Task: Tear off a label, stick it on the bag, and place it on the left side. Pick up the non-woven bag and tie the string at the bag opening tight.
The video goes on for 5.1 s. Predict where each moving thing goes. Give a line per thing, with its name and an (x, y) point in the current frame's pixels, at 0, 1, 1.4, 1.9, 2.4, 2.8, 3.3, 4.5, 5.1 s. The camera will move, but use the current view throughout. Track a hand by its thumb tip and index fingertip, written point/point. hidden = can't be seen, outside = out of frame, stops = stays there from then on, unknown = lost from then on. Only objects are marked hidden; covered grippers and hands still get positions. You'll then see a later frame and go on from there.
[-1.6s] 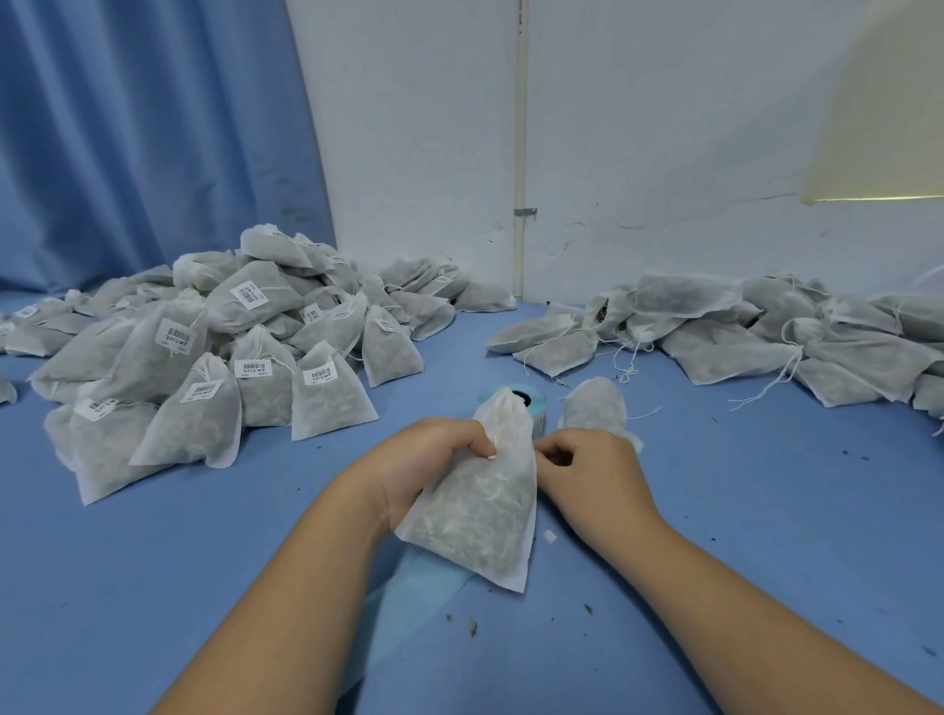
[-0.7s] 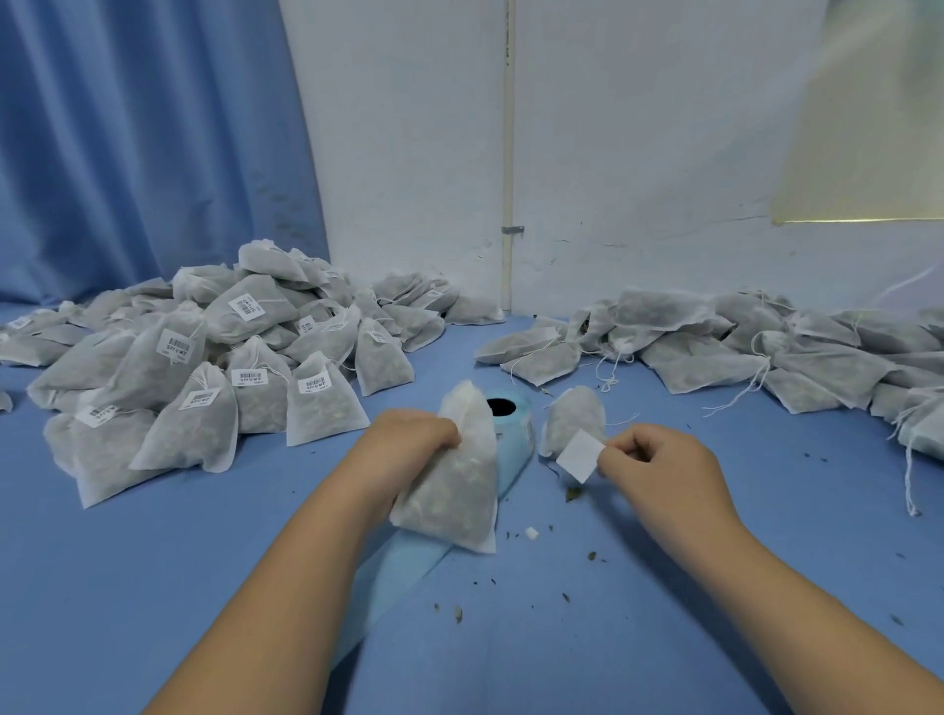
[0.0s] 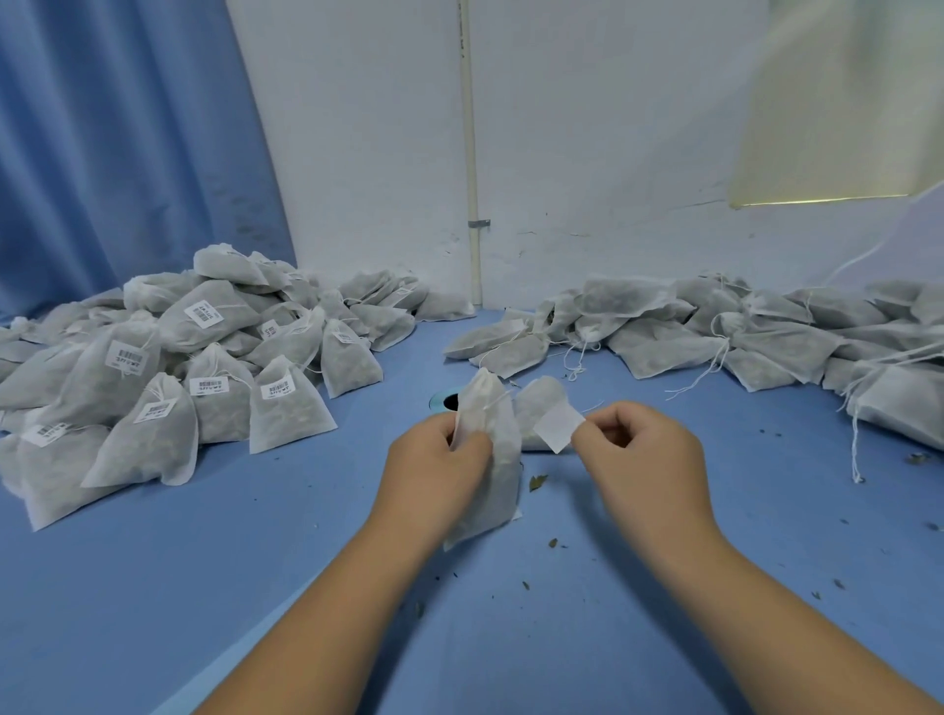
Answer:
white non-woven drawstring bag: (490, 460) (509, 467) (518, 474) (515, 476) (520, 488) (505, 478) (547, 481) (407, 382) (423, 361)
white barcode label: (559, 425) (562, 414) (545, 419) (525, 438) (524, 440) (523, 441) (522, 443) (366, 346) hidden
left hand: (469, 432)/(449, 451) (487, 429)/(467, 455) (499, 433)/(475, 460) (509, 427)/(489, 462) (507, 443)/(511, 474) (481, 431)/(500, 446) (554, 454)/(553, 450) (321, 402)/(335, 395) (361, 374)/(378, 369)
right hand: (584, 432)/(577, 445) (587, 426)/(580, 434) (565, 428)/(563, 444) (535, 454)/(527, 460) (539, 459)/(510, 451) (504, 509)/(482, 476) (528, 436)/(531, 450) (389, 378)/(389, 388) (421, 352)/(387, 347)

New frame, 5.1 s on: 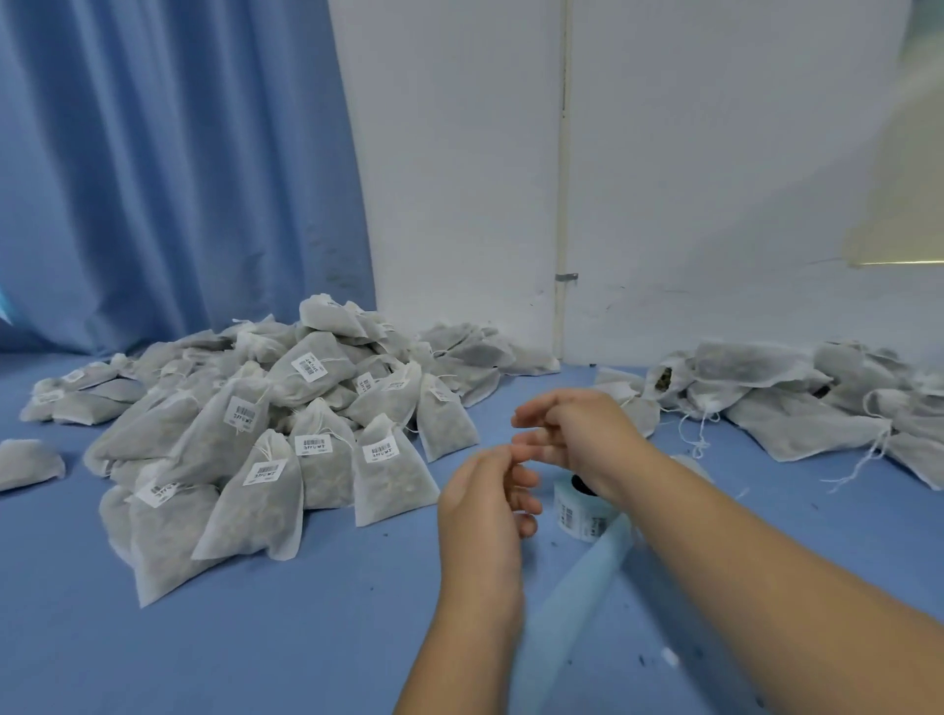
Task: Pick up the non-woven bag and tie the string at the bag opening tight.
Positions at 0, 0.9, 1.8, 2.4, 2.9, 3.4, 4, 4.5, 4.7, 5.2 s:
white non-woven drawstring bag: (533, 432) (539, 402) stops
white non-woven drawstring bag: (797, 425) (797, 425) (789, 422) (932, 556) outside (941, 546) outside outside outside outside
left hand: (509, 456)/(536, 455) (905, 541)/outside (832, 517)/(868, 517) outside/(926, 466) outside (913, 553)/(934, 451) outside outside outside outside
right hand: (555, 426)/(520, 420) outside (859, 443)/(828, 423) outside/(914, 525) outside outside outside outside outside outside

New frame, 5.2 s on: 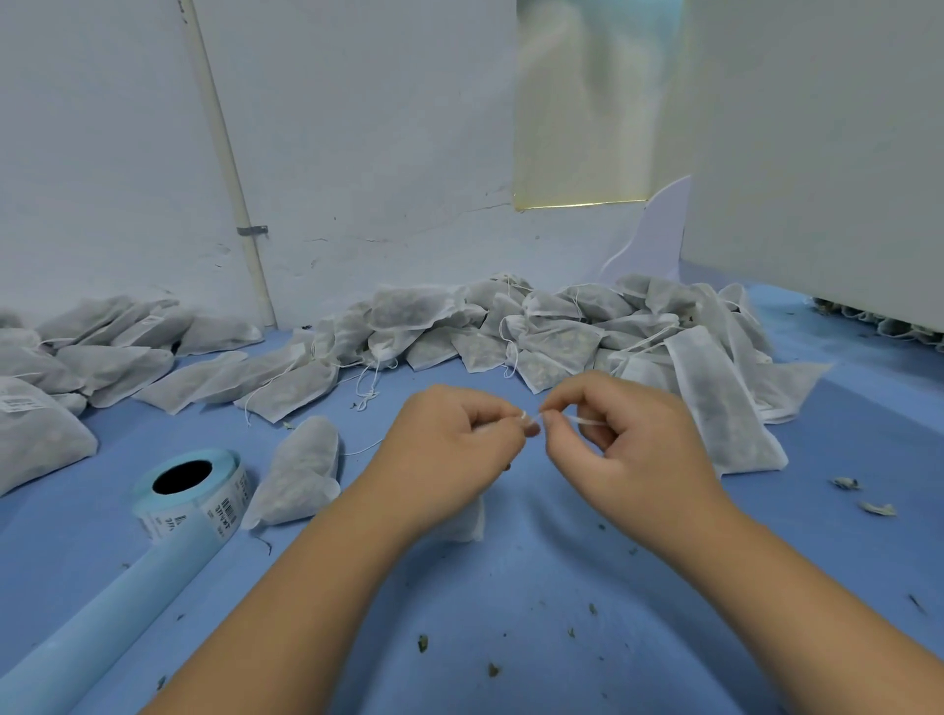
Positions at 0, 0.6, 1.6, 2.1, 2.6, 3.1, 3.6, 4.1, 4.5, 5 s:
white non-woven drawstring bag: (463, 516) (477, 567) (459, 586) (461, 589) (445, 589) (441, 581) (418, 554) (436, 576) stops
left hand: (517, 417)/(541, 438) (502, 432)/(496, 443) (528, 460)/(532, 485) (539, 458)/(539, 486) (535, 471)/(537, 497) (539, 475)/(527, 490) (519, 424)/(513, 446) (522, 427)/(520, 454) (523, 428)/(524, 454) (540, 436)/(528, 464)
right hand: (549, 421)/(545, 426) (557, 408)/(549, 400) (537, 472)/(524, 476) (537, 470)/(533, 482) (544, 484)/(532, 492) (546, 492)/(547, 496) (559, 472)/(553, 479) (507, 457)/(522, 451) (510, 447)/(529, 432) (511, 464)/(536, 472)

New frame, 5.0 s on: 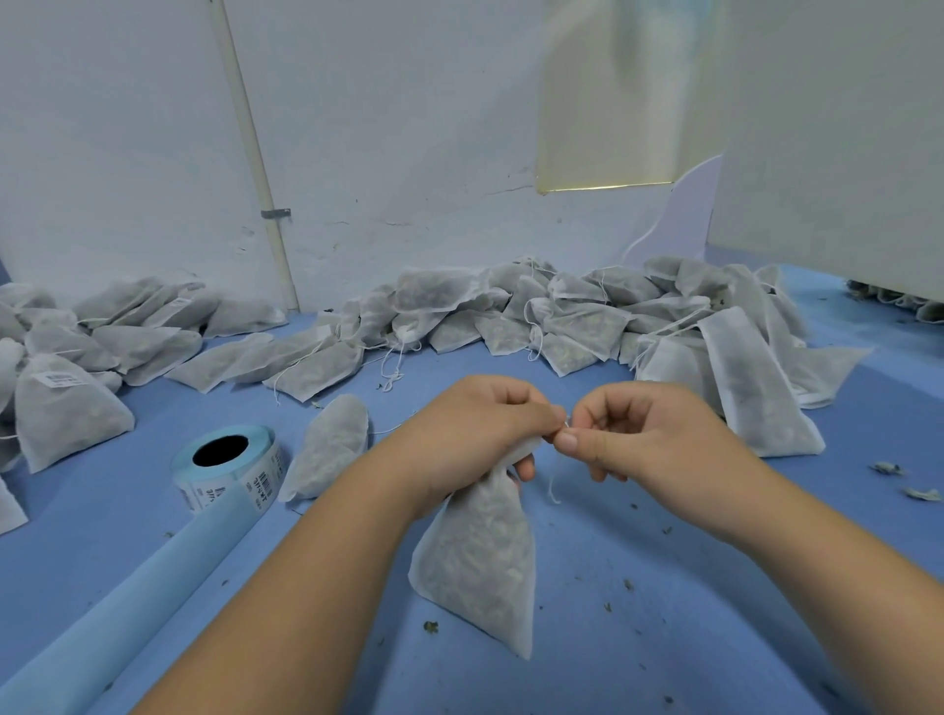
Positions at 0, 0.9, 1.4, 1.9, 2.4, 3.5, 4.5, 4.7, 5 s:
white non-woven drawstring bag: (479, 554) (484, 543) (492, 546) (492, 545) (486, 534) (523, 542) (504, 531) stops
left hand: (579, 412)/(567, 440) (563, 390)/(565, 419) (564, 393)/(559, 427) (573, 396)/(564, 425) (572, 391)/(574, 421) (575, 389)/(577, 419) (587, 387)/(586, 422) (573, 393)/(578, 423) (573, 391)/(578, 420)
right hand: (549, 441)/(574, 449) (579, 399)/(584, 392) (572, 414)/(565, 406) (573, 420)/(567, 436) (571, 415)/(566, 437) (577, 410)/(586, 406) (589, 395)/(595, 410) (606, 373)/(641, 387) (621, 361)/(633, 368)

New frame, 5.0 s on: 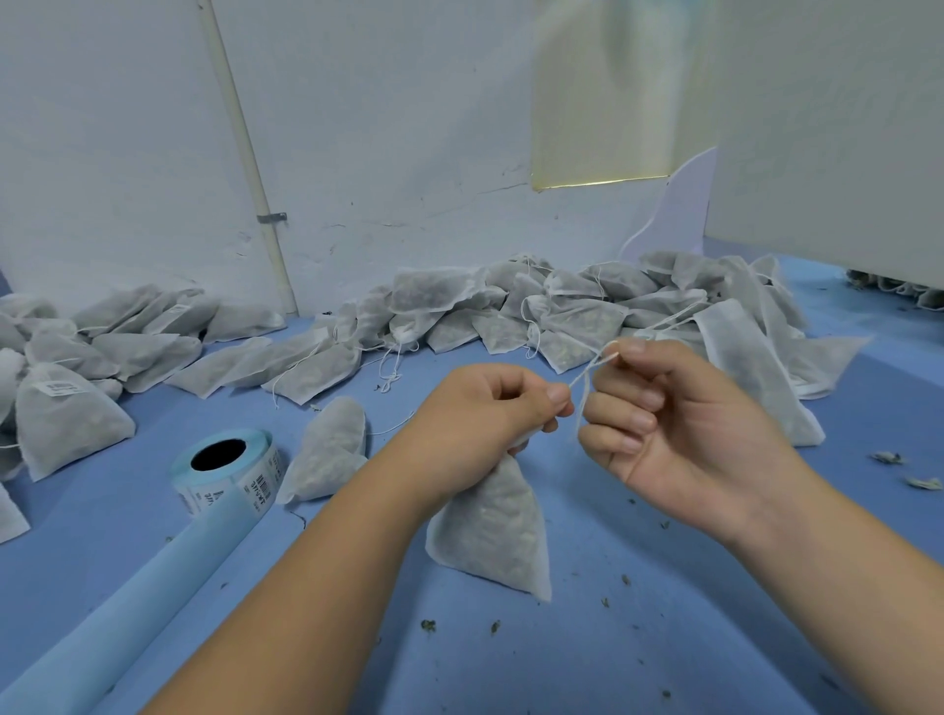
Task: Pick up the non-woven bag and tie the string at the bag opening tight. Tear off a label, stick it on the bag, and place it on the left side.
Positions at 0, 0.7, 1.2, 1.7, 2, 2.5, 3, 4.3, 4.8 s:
white non-woven drawstring bag: (494, 526) (470, 504) (498, 483) (507, 465) (523, 465) (448, 479) (40, 549) outside (1, 639)
blue roll of labels: (224, 470) (224, 470) (224, 470) (224, 470) (224, 470) (224, 470) (224, 470) (192, 496) (179, 497)
left hand: (566, 387)/(571, 415) (540, 389)/(527, 415) (557, 429)/(549, 438) (519, 364)/(497, 423) (541, 391)/(540, 423) (454, 438)/(471, 445) (54, 527)/(117, 508) (1, 671)/outside (52, 607)/(81, 594)
right hand: (610, 356)/(623, 362) (612, 388)/(632, 397) (653, 326)/(665, 337) (539, 431)/(540, 434) (547, 434)/(526, 429) (543, 426)/(507, 416) (375, 540)/(321, 584) (239, 537)/(180, 493) (144, 562)/(161, 540)

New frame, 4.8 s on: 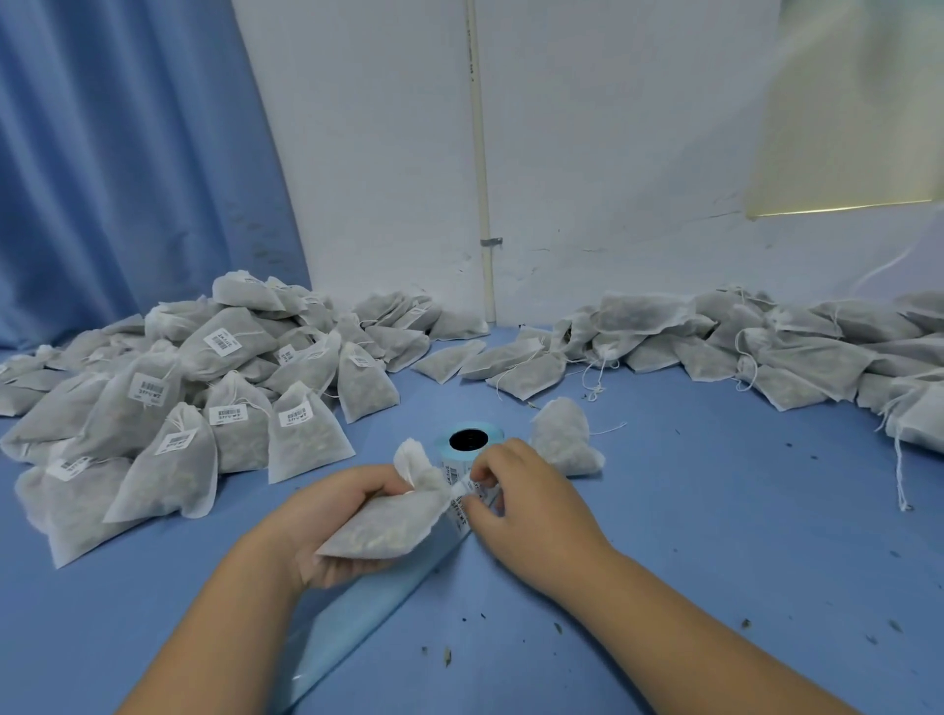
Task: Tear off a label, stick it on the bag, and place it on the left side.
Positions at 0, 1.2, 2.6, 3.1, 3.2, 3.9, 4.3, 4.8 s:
white non-woven drawstring bag: (391, 516) (395, 523) (417, 531) (415, 540) (414, 541) (472, 508) (651, 559) (677, 612)
white barcode label: (462, 512) hidden hidden hidden hidden (591, 467) (680, 416) (678, 416)
left hand: (416, 504)/(427, 501) (403, 501)/(420, 498) (419, 494)/(398, 515) (414, 494)/(393, 500) (414, 495)/(388, 500) (459, 454)/(454, 486) (678, 475)/(657, 502) (698, 547)/(667, 561)
right hand: (461, 491)/(469, 479) (448, 503)/(471, 529) (454, 512)/(471, 542) (466, 518)/(468, 534) (471, 518)/(481, 532) (597, 502)/(611, 504) (696, 445)/(695, 455) (684, 439)/(691, 449)

